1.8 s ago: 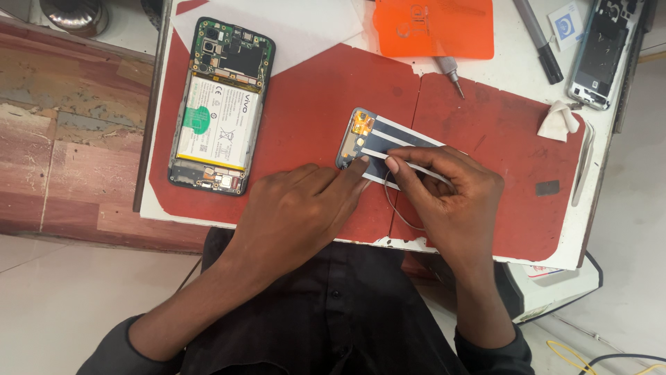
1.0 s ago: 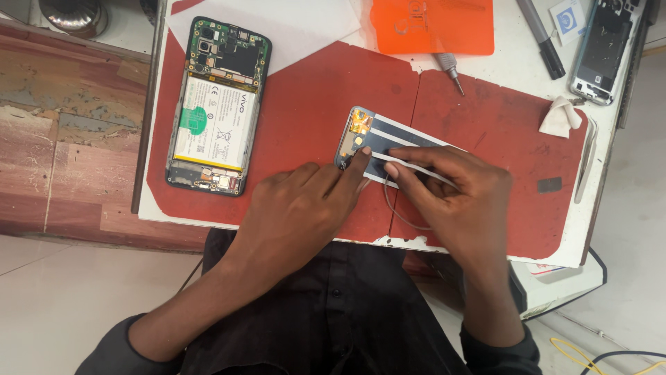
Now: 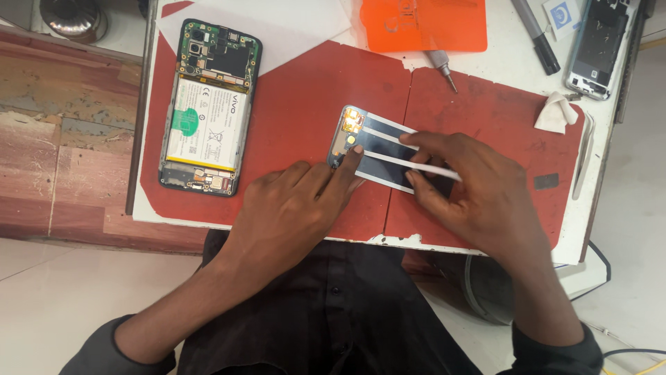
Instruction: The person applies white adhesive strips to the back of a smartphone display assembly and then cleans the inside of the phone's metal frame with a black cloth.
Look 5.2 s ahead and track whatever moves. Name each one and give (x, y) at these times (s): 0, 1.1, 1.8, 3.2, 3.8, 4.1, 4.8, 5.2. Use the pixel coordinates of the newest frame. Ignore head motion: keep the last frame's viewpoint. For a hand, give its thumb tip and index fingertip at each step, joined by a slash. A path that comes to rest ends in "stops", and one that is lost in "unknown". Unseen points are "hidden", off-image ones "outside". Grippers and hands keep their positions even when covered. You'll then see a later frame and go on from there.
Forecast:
thin ring of white adhesive tape: (442, 175) hidden hidden (478, 192) (469, 206) (468, 202) hidden hidden
left hand: (347, 187)/(349, 150) (346, 185)/(350, 146) (367, 193)/(366, 153) (399, 210)/(403, 170) (399, 208)/(402, 169) (402, 206)/(405, 169) (414, 222)/(429, 174) (409, 215)/(416, 167)
right hand: (411, 171)/(409, 140) (438, 193)/(413, 167) (454, 198)/(432, 176) (469, 211)/(455, 175) (471, 217)/(456, 194) (481, 217)/(459, 187) (482, 212)/(452, 177) (485, 210)/(449, 175)

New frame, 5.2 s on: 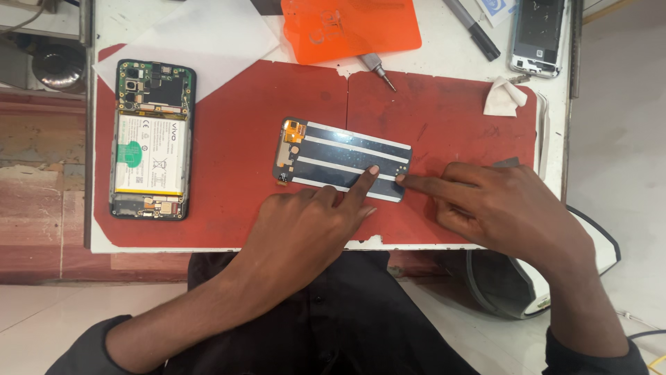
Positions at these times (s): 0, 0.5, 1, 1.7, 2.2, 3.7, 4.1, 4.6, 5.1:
thin ring of white adhesive tape: hidden (437, 186) (446, 194) (453, 209) (447, 211) (356, 271) (369, 272) (425, 170) (420, 174)
opened phone frame with battery: (152, 140) (152, 140) (152, 140) (152, 140) (152, 140) (152, 140) (152, 140) (145, 128) (109, 134)
left hand: (362, 217)/(364, 169) (396, 188)/(366, 204) (394, 181)/(371, 203) (390, 179)/(369, 202) (386, 179)/(371, 204) (337, 261)/(338, 245) (310, 253)/(306, 226) (174, 146)/(83, 89) (68, 164)/(59, 97)
right hand: (445, 203)/(404, 172) (413, 190)/(417, 174) (411, 186)/(412, 171) (413, 180)/(414, 174) (411, 183)/(412, 176) (377, 261)/(391, 265) (431, 228)/(456, 251) (448, 127)/(461, 115) (409, 153)/(425, 131)

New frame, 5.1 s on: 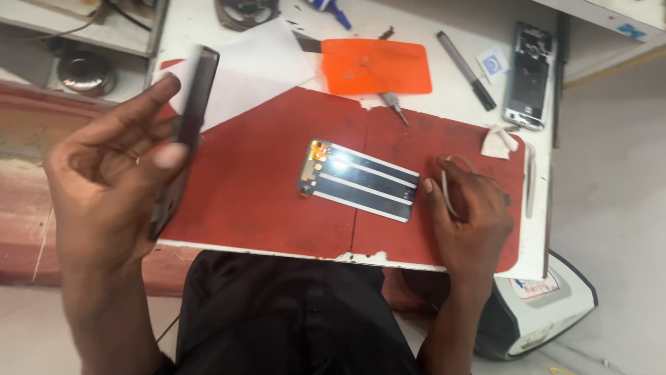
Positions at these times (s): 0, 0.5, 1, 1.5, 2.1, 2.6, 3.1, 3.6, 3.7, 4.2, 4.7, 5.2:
thin ring of white adhesive tape: (458, 187) (491, 131) (460, 157) stops
opened phone frame with battery: (187, 135) (311, 184) (322, 193) (310, 180) (253, 149) (265, 146) (271, 138) (269, 145) (268, 150) (255, 148) (264, 152) (265, 153)
small black cloth piece: (506, 199) (506, 199) (506, 199) (501, 202) (508, 191) hidden hidden hidden hidden (403, 182) (407, 176) (411, 176)
left hand: (178, 150)/(173, 100) (251, 158)/(315, 135) (255, 154)/(325, 139) (237, 144)/(304, 123) (172, 121)/(247, 95) (191, 120)/(263, 94) (187, 102)/(265, 79) (188, 116)/(263, 93) (191, 120)/(261, 93) (186, 119)/(261, 95) (211, 126)/(274, 104) (212, 128)/(275, 105)
right hand: (428, 185)/(445, 167) (474, 146)/(487, 129) (491, 198)/(507, 175) (507, 204)/(512, 188) (513, 200)/(519, 183) (379, 208)/(391, 158) (401, 175)/(406, 136) (398, 152)/(395, 139) (397, 153)/(394, 138) (416, 181)/(419, 153) (413, 183)/(416, 169) (415, 178)/(419, 171)

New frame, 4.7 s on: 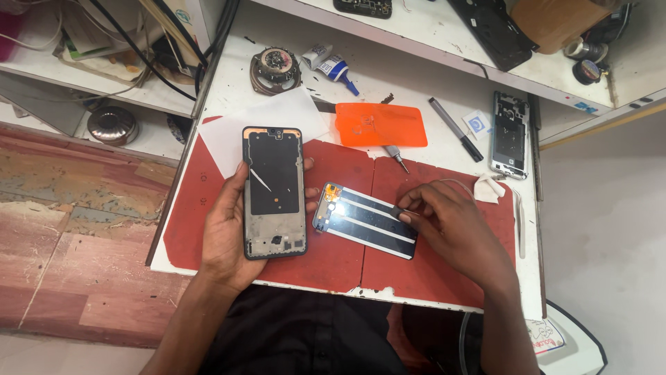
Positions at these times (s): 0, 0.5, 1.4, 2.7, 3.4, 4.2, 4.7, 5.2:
phone display panel with white strips: (366, 221) (366, 221) (351, 222) (326, 200) stops
opened phone frame with battery: (275, 193) (275, 194) (265, 196) (284, 235) (293, 245) (296, 229) (301, 227) (300, 238)
small black cloth piece: (398, 213) (401, 213) hidden (444, 170) (290, 224) (277, 238) (280, 240) (283, 242)
left hand: (238, 166)/(287, 151) (239, 168)/(288, 151) (227, 170)/(280, 153) (281, 265)/(214, 144) (335, 303)/(312, 193) (333, 289)/(306, 196) (330, 285)/(300, 208) (333, 291)/(308, 214)
right hand: (403, 218)/(405, 206) (404, 214)/(407, 208) (359, 247)/(373, 187) (436, 173)/(438, 153) (306, 231)/(302, 206) (291, 245)/(294, 225) (278, 264)/(271, 245) (298, 246)/(300, 229)

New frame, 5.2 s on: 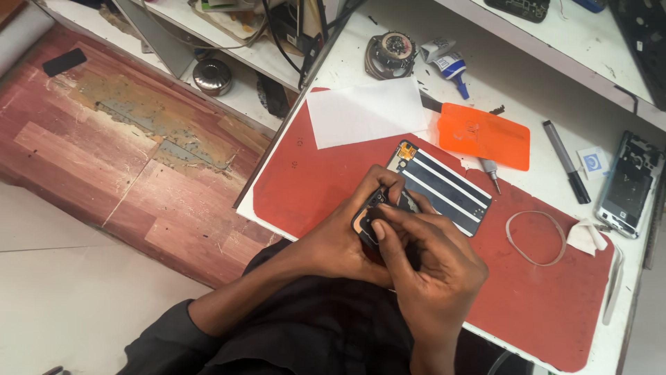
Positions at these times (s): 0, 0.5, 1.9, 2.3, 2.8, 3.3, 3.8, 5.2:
small black cloth piece: (373, 216) (369, 213) hidden (374, 218) (373, 222) hidden hidden (422, 171)
left hand: (402, 281)/(398, 198) (403, 271)/(395, 200) (404, 257)/(386, 202) (408, 271)/(390, 205) (406, 267)/(384, 209) (402, 264)/(381, 211) (410, 267)/(386, 209) (382, 198)/(402, 145)
right hand: (383, 225)/(392, 209) (375, 220)/(384, 211) (375, 226)/(381, 214) (378, 228)/(385, 212) (376, 228)/(383, 217) (375, 240)/(379, 226) (374, 233)/(383, 219) (424, 183)/(441, 167)

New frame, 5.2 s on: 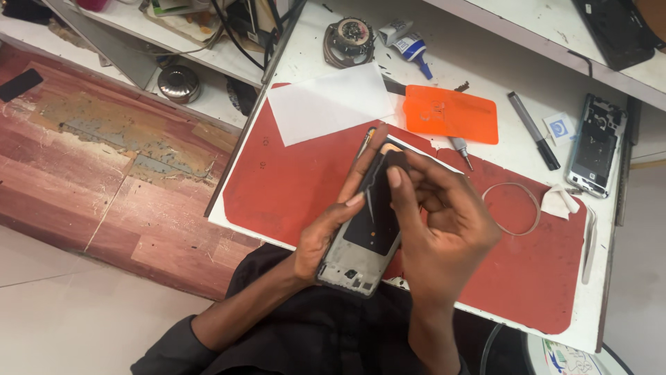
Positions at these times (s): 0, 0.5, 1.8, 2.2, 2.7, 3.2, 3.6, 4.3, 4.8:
opened phone frame with battery: (366, 224) (368, 224) (370, 213) (372, 203) (363, 201) (371, 214) (370, 221) (365, 225) (372, 210)
small black cloth piece: (395, 160) (395, 147) (364, 188) hidden hidden hidden (396, 150) (367, 180) (327, 249)
left hand: (357, 194)/(375, 134) (342, 186)/(379, 162) (340, 179)/(385, 185) (338, 175)/(389, 183) (335, 168)/(388, 174) (341, 176)/(391, 192) (341, 181)/(394, 202) (344, 188)/(380, 182) (343, 190)/(376, 168)
right hand: (399, 173)/(414, 154) (396, 159)/(412, 143) (367, 197)/(371, 179) (338, 245)/(341, 226) (330, 251)/(331, 233) (389, 194)/(399, 173) (399, 160)/(410, 141) (373, 189)/(378, 171) (335, 255)/(335, 241)

